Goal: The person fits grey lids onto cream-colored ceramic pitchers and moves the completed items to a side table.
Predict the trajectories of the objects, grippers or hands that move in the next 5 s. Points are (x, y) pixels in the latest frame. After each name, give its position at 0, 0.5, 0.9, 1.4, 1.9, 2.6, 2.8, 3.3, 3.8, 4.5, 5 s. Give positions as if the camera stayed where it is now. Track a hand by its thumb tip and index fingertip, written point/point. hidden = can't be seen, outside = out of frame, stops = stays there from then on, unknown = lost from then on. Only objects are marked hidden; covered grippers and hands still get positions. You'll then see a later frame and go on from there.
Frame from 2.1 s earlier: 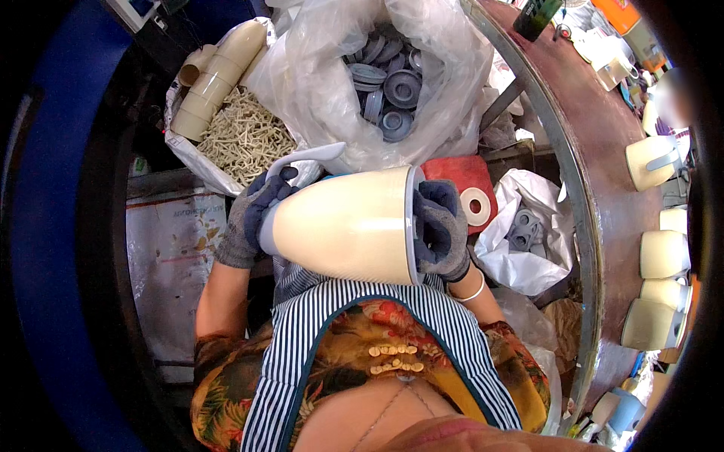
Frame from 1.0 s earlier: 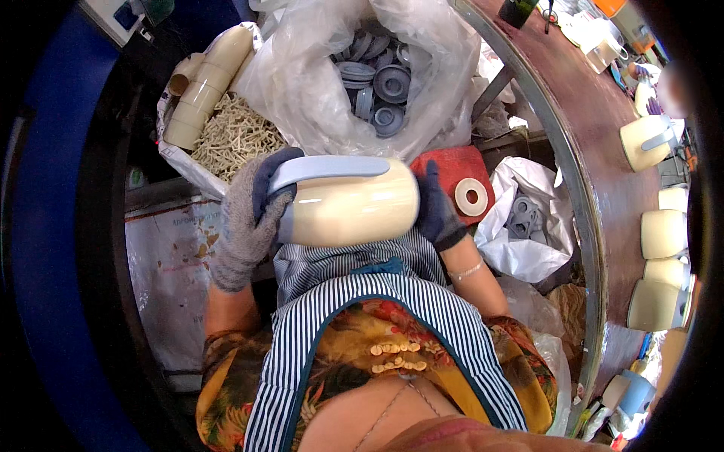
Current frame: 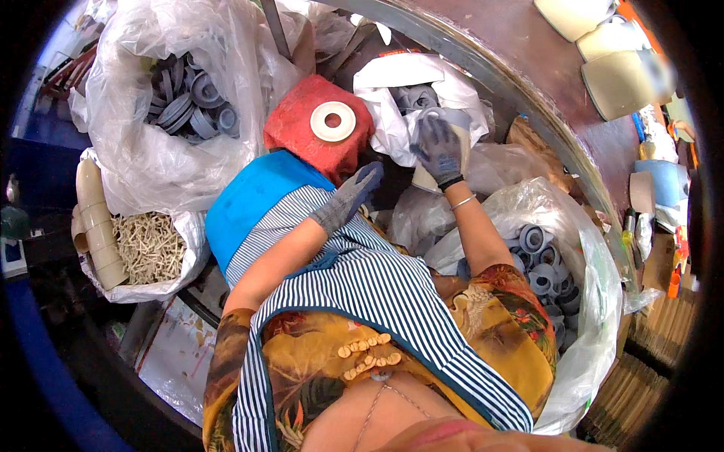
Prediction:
cream pitcher with grey handle and base: (441, 147) (448, 157) (512, 49) outside outside stops
clear plastic bag of grey lids: (181, 102) (181, 102) (181, 102) (181, 102) (181, 102) (178, 110) (181, 110) (187, 111) (203, 111) (196, 116) (187, 105)
left hand: (375, 172)/(379, 165) (338, 170)/(349, 162) (251, 186)/(258, 165) (187, 220)/(175, 202) (168, 115)/(148, 123) (153, 172)/(148, 167) (161, 180)/(157, 172) (233, 197)/(229, 183) (238, 179)/(225, 164) (224, 187)/(214, 172) (237, 341)/(213, 359)
right hand: (412, 148)/(420, 122) (424, 130)/(429, 123) (599, 116)/(615, 102) unknown

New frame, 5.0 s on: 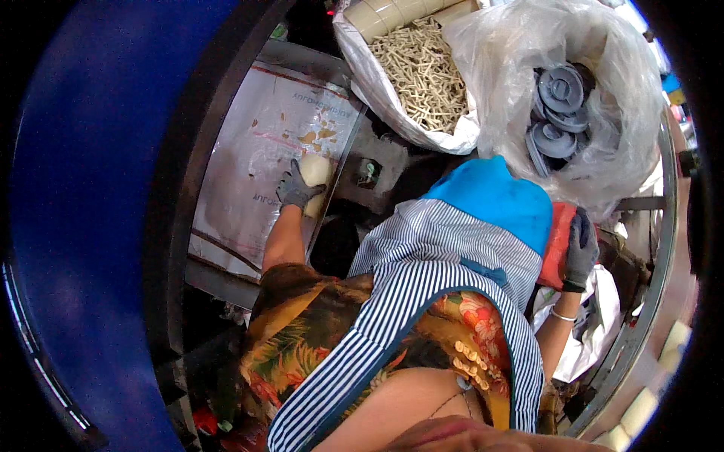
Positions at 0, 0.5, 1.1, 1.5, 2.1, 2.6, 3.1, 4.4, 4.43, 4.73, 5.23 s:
cream pitcher body: (313, 183) (537, 202) (569, 203) (599, 213) (585, 275) (569, 265) (592, 245) (544, 240) (544, 239) (541, 235) (551, 236)
grey pitcher top with spout and handle: hidden hidden hidden hidden hidden hidden (594, 321) (568, 196) (567, 194) (562, 188) (558, 197)
cream plastic sprue: hidden (519, 175) (545, 191) hidden hidden hidden hidden hidden hidden hidden hidden
left hand: (324, 189)/(289, 162) (482, 235)/(469, 141) (529, 229)/(538, 211) (475, 93)/(457, 65) (561, 163)/(571, 158) (555, 169)/(555, 152) (553, 163)/(559, 159) (539, 152)/(557, 187) (537, 151)/(557, 187) (535, 153)/(553, 189) (558, 188)/(557, 185)
right hand: (576, 223)/(582, 211) (499, 248)/(554, 177) (505, 243)/(561, 194) (534, 239)/(584, 203) (494, 421)/(492, 429) (477, 425)/(473, 440) (579, 321)/(609, 317) (604, 206)/(591, 207) (602, 202)/(589, 205) (593, 198)/(581, 204) (582, 210)/(580, 204)

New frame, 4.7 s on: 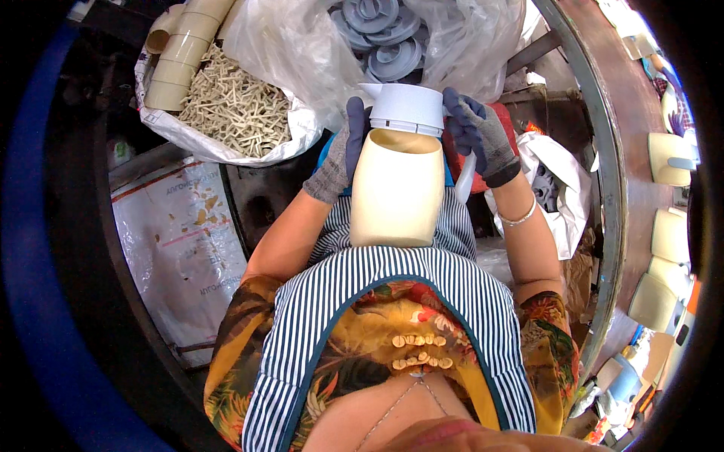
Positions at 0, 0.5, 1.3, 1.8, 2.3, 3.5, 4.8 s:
cream pitcher body: (397, 189) (396, 194) (475, 129) (480, 150) (485, 142) (301, 102) (390, 176)
grey pitcher top with spout and handle: (407, 110) (411, 120) (513, 71) (515, 116) (522, 116) (244, 164) (273, 186)
cream ring-shaped disc: (504, 161) (504, 161) (514, 161) (563, 132) (585, 147) (499, 156) (499, 156)
round grey base lid: hidden hidden hidden hidden hidden (387, 38) (490, 186)
left hand: (354, 99)/(404, 113) (395, 120)/(402, 109) (505, 118)/(495, 46) (510, 152)/(513, 91) (517, 142)/(511, 73) (242, 142)/(235, 129) (267, 120)/(291, 122)
right hand: (449, 95)/(443, 108) (449, 112)/(446, 105) (511, 170)/(529, 153) (593, 131)/(598, 123) (598, 139)/(602, 129) (392, 37)/(384, 16) (460, 195)/(475, 154)

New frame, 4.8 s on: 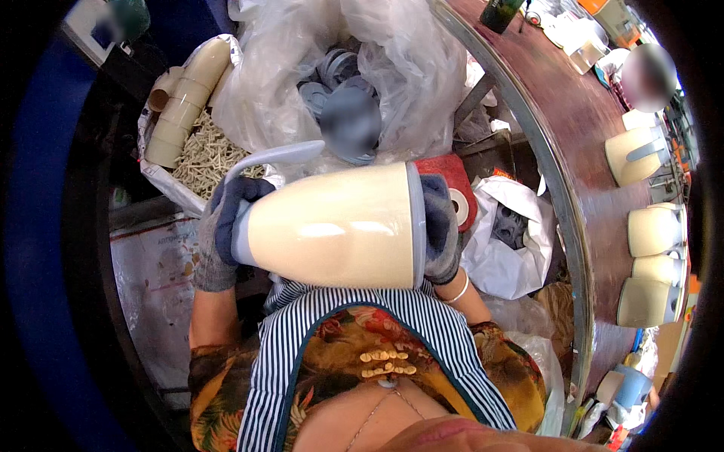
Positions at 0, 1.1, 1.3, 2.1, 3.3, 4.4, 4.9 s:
cream pitcher body: (334, 226) hidden hidden hidden (656, 217) stops
cream pitcher body: hidden hidden hidden hidden hidden (184, 276) (256, 215)
grey pitcher top with spout and handle: hidden hidden hidden hidden (490, 222) (484, 172) (459, 165)
left hand: (238, 182)/(257, 185) (429, 202)/(445, 166) (382, 178)/(384, 155) (371, 206)/(377, 187) (289, 193)/(294, 174) (198, 264)/(163, 274) (287, 267)/(210, 223)
right hand: (392, 236)/(398, 199) (652, 226)/(660, 228) (578, 306)/(586, 292) (521, 335)/(537, 315) (496, 232)/(517, 221) (507, 187)/(506, 182) (360, 251)/(373, 164)

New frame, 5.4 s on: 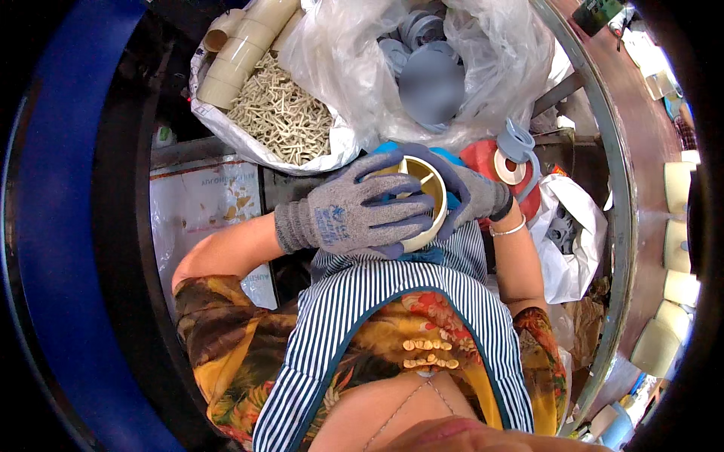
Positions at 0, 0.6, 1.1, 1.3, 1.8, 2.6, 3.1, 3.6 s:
cream pitcher body: (405, 203) (396, 212) (395, 201) (424, 213) (423, 205) (423, 205) (422, 206) (413, 198)
grey pitcher top with spout and handle: (517, 145) (517, 145) (517, 145) (517, 142) (453, 130) (456, 136) (451, 147) (413, 130)
cream plastic sprue: (416, 181) (342, 124) hidden hidden hidden hidden hidden hidden
left hand: (388, 258)/(418, 226) (363, 143)/(367, 122) (360, 149)/(390, 142) (426, 186)/(440, 154) (423, 170)/(420, 144) (434, 115)/(452, 132) (441, 157)/(440, 133) (410, 135)/(400, 120)
right hand: (442, 247)/(403, 152) (439, 253)/(406, 157) (493, 179)/(506, 149) (532, 153)/(547, 153) (501, 134)/(488, 140) (495, 147)/(487, 144) (485, 157)/(484, 150) (499, 167)/(513, 149)

